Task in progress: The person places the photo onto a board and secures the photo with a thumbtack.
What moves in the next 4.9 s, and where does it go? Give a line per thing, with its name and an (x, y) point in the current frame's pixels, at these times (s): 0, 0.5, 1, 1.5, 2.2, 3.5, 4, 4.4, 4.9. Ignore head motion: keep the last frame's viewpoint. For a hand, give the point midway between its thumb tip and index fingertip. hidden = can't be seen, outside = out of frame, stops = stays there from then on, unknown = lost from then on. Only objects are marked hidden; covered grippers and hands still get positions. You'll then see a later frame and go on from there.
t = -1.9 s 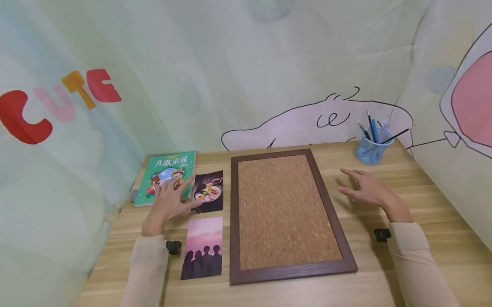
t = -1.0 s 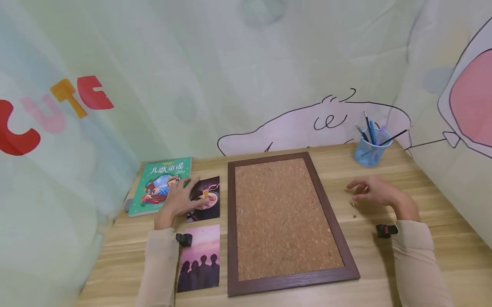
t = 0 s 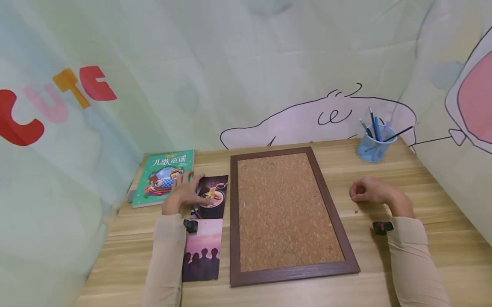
ramen bowl photo: (209, 198) (207, 195) (207, 196) (206, 198) (216, 175) (273, 175) stops
small metal thumbtack: (352, 198) (351, 195) (354, 195) (353, 180) (331, 160) (275, 156) (271, 160) stops
left hand: (200, 185) (196, 185) (195, 181) (193, 177) (203, 152) (252, 158) stops
right hand: (342, 196) (341, 194) (344, 193) (342, 180) (320, 161) (266, 158) (262, 163) stops

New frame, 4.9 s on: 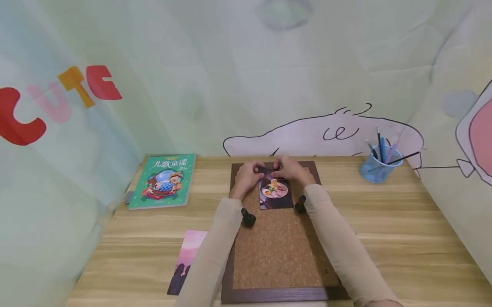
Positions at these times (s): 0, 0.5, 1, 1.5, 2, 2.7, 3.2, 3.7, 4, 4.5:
pink sunset silhouette photo: (186, 260) (186, 260) (186, 260) (186, 260) (186, 260) (186, 260) (186, 260) (186, 260) (192, 270) (194, 272)
left hand: (254, 169) (250, 172) (245, 177) (226, 184) (212, 189) (187, 216) (183, 226) (182, 231) stops
right hand: (264, 172) (268, 174) (274, 178) (276, 184) (289, 189) (317, 204) (334, 218) (342, 230) (341, 230) (337, 226)

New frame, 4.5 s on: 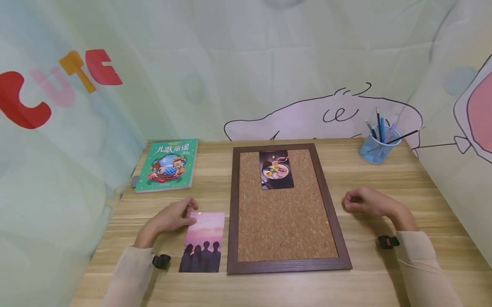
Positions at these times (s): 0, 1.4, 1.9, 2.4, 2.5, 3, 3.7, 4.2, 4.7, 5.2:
pink sunset silhouette photo: (203, 241) (235, 229) (260, 228) (274, 225) (275, 225) (281, 223) stops
small metal thumbtack: (345, 206) (314, 191) (300, 191) (283, 193) (281, 193) (277, 197) stops
left hand: (190, 212) (220, 198) (243, 197) (253, 197) (254, 197) (259, 198) (260, 200) (258, 202) stops
right hand: (336, 206) (305, 192) (290, 191) (274, 194) (273, 195) (269, 198) stops

